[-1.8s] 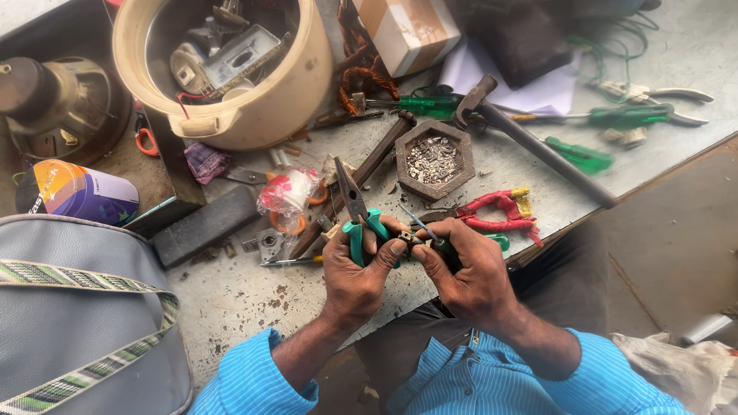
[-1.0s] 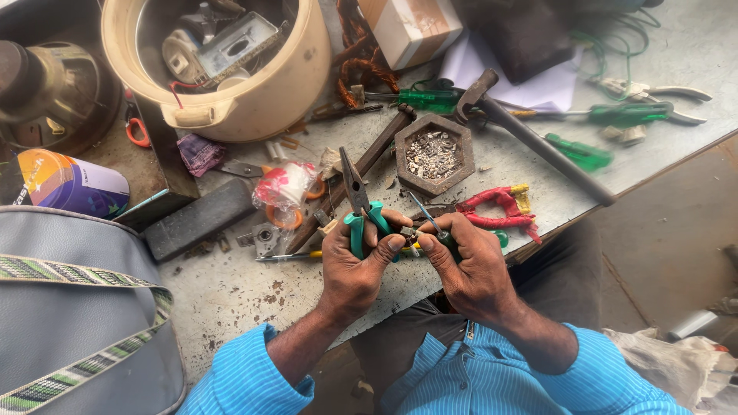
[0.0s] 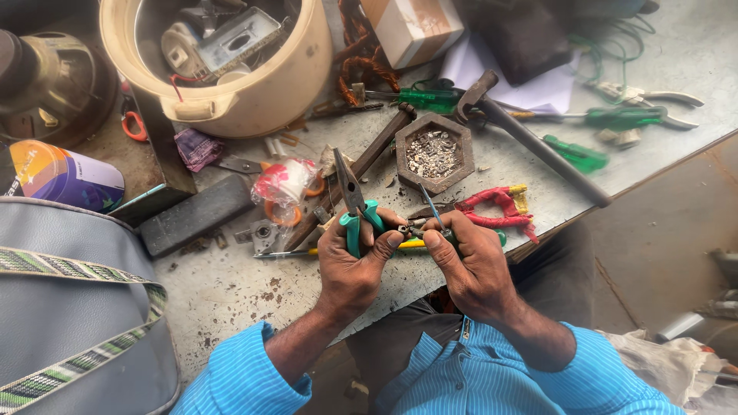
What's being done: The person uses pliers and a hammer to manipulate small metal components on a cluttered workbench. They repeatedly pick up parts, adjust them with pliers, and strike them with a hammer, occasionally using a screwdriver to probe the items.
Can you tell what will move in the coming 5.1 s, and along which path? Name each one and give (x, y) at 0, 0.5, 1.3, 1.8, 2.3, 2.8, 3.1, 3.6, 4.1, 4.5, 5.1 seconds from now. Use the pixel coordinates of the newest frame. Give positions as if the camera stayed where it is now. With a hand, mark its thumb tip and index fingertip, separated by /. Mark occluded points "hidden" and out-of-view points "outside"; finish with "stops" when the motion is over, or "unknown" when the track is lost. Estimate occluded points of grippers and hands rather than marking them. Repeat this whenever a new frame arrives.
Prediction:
teal-handled needle-nose pliers: (355, 205) (363, 208) (355, 203) (356, 203) (358, 203) (375, 206) (393, 208) (394, 217) stops
small green-handled screwdriver: (444, 231) (442, 233) (442, 227) (446, 233) (451, 225) (482, 184) (470, 187) (457, 200) (456, 200) (453, 207) (455, 199)
small metal switch component: (411, 231) (411, 232) (408, 229) (407, 228) (412, 224) (454, 177) (443, 180) (422, 184) (421, 184) (416, 184) (406, 178)
left hand: (400, 236)/(368, 246) (401, 239)/(372, 247) (392, 233)/(368, 242) (393, 232)/(367, 243) (398, 234)/(377, 243) (388, 232)/(399, 218) (394, 237)/(407, 207) (400, 243)/(410, 195) (403, 241)/(411, 238) (406, 242)/(418, 228) (406, 245)/(427, 229)
right hand: (427, 235)/(427, 236) (421, 242)/(422, 236) (423, 234)/(424, 230) (417, 245)/(424, 225) (427, 232)/(431, 214) (454, 189)/(462, 175) (437, 190)/(448, 178) (424, 202)/(437, 184) (423, 198)/(437, 182) (421, 206)/(436, 185) (422, 204)/(436, 185)

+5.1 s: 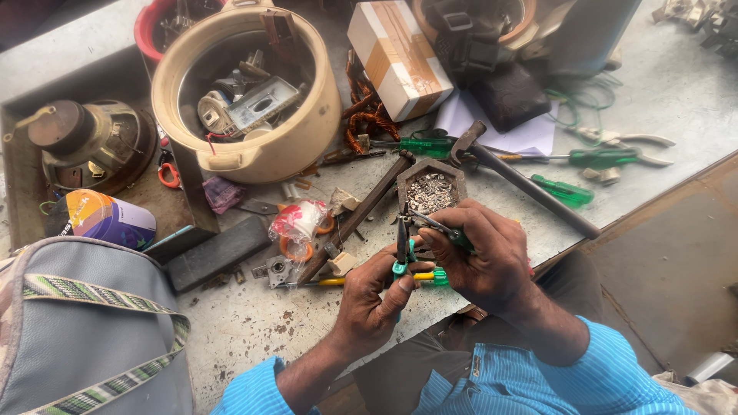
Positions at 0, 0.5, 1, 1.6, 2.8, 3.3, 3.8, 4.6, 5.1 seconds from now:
teal-handled needle-nose pliers: (402, 254) (400, 253) (395, 251) (382, 248) (392, 222) (380, 250) (380, 251) (392, 255) (397, 260)
small green-handled screwdriver: (452, 234) (451, 234) (452, 230) (466, 183) hidden (486, 180) stops
small metal switch component: (407, 217) (406, 216) (404, 216) (385, 199) hidden hidden (404, 217) (423, 223) (432, 228)
left hand: (409, 277)/(428, 263) (408, 274)/(422, 253) (401, 273)/(413, 259) (400, 280)/(390, 242) (411, 241)/(398, 212) (399, 261)/(383, 246) (397, 260)/(379, 251) (404, 266)/(388, 253) (404, 270)/(393, 256)
right hand: (422, 239)/(433, 222) (421, 238)/(430, 219) (424, 232)/(431, 211) (461, 190)/(470, 172) unknown

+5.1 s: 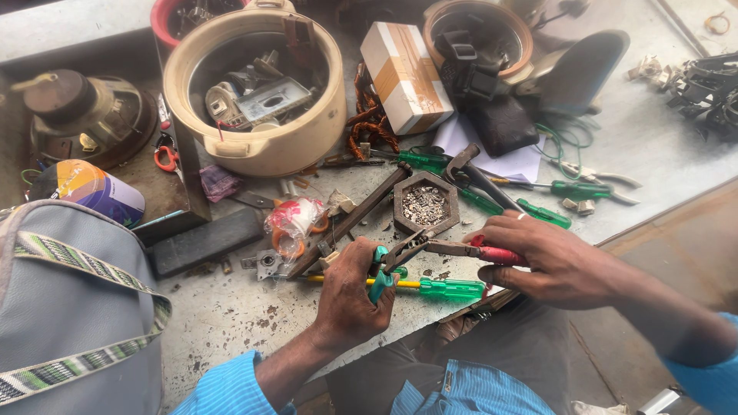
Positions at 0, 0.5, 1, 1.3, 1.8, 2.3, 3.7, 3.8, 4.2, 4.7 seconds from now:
teal-handled needle-nose pliers: (386, 265) (388, 265) (400, 240) (410, 241) (398, 231) (396, 250) (391, 232) stops
red-handled combination pliers: (477, 251) (474, 244) (493, 206) (524, 220) (502, 203) (512, 250) (516, 267) stops
small metal switch component: (423, 236) (416, 233) (410, 192) (442, 205) (421, 187) (438, 232) (422, 189) (426, 193) stops
left hand: (392, 275)/(383, 260) (387, 279)/(383, 267) (423, 260)/(411, 258) (420, 256)/(409, 243) (417, 249)/(403, 239) (400, 256)/(399, 236) (403, 248)/(389, 230) stops
right hand: (488, 273)/(469, 249) (476, 257)/(476, 238) (477, 191)/(499, 178) (502, 228)/(507, 200) (482, 209)/(492, 180) (505, 278)/(482, 262) (440, 221)/(429, 194) (436, 219)/(428, 199) (439, 216)/(439, 200) (437, 214)/(437, 201)

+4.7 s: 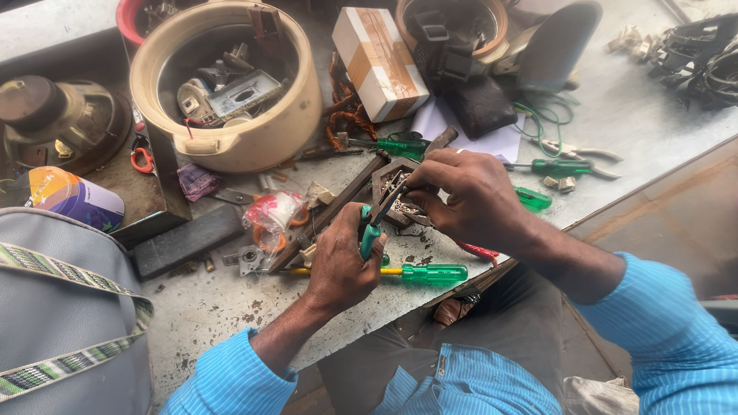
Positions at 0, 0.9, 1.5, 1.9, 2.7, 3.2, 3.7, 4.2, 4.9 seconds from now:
left hand: (383, 237)/(368, 220) (383, 236)/(370, 220) (385, 242)/(372, 225) (382, 239)/(371, 226) (384, 244)/(374, 228) (383, 244)/(374, 228) (382, 251)/(376, 233) (383, 250)/(375, 231) (388, 246)/(377, 226)
right hand: (412, 198)/(411, 184) (406, 199)/(405, 182) (405, 201)/(406, 188) (405, 200)/(407, 187) (406, 201)/(406, 183) (409, 200)/(409, 186) (404, 196)/(404, 184) (404, 201)/(394, 210) (416, 178)/(421, 190)

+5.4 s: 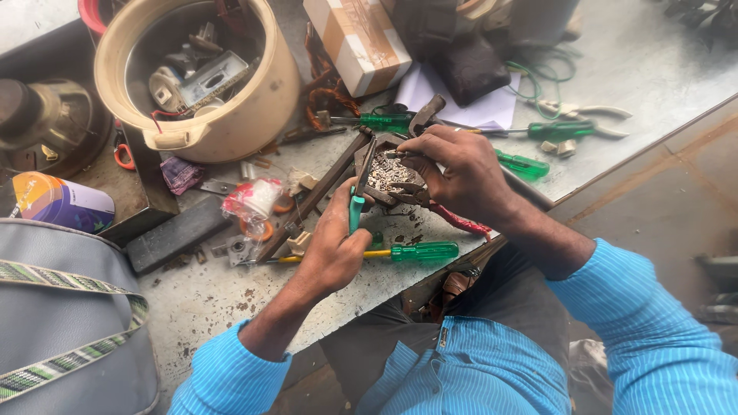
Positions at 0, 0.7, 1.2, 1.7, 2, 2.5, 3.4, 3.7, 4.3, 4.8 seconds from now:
teal-handled needle-nose pliers: (359, 196) (345, 274) (331, 294) (329, 282) stops
long dark steel chisel: (315, 195) (315, 195) (315, 195) (315, 195) (342, 161) (312, 130) (371, 63) (376, 73) (367, 79) (366, 87)
small metal switch component: (394, 153) (403, 163) (401, 170) (401, 170) (401, 170) (401, 170) (401, 170) (401, 170) (401, 170) (405, 164)
left hand: (361, 233)/(363, 182) (342, 310)/(345, 247) (346, 312)/(324, 269) (336, 236)/(318, 204) (342, 179)/(326, 160) (320, 138)/(314, 135) (368, 75)/(380, 58) (375, 82)/(392, 62) (375, 100)/(381, 64) (381, 106)/(380, 76)
right hand: (407, 165)/(404, 151) (412, 171)/(406, 157) (530, 147)/(531, 135) (502, 190)/(500, 161) (497, 182)/(498, 156) (494, 182)/(498, 155) (495, 181)/(499, 156) (496, 181)/(499, 157) (495, 181)/(497, 156) (418, 166)/(412, 154)

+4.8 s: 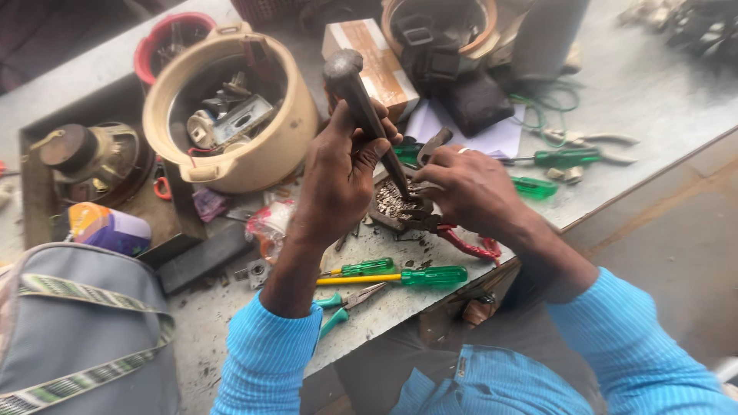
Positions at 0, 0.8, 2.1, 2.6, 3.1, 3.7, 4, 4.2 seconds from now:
long dark steel chisel: (371, 124) (347, 126) hidden hidden hidden (372, 140) (377, 147) (377, 151)
small metal switch component: (413, 193) hidden hidden hidden hidden hidden (418, 160) (415, 164)
left hand: (385, 140)/(383, 115) (376, 135)/(372, 112) (369, 139)/(363, 121) unknown

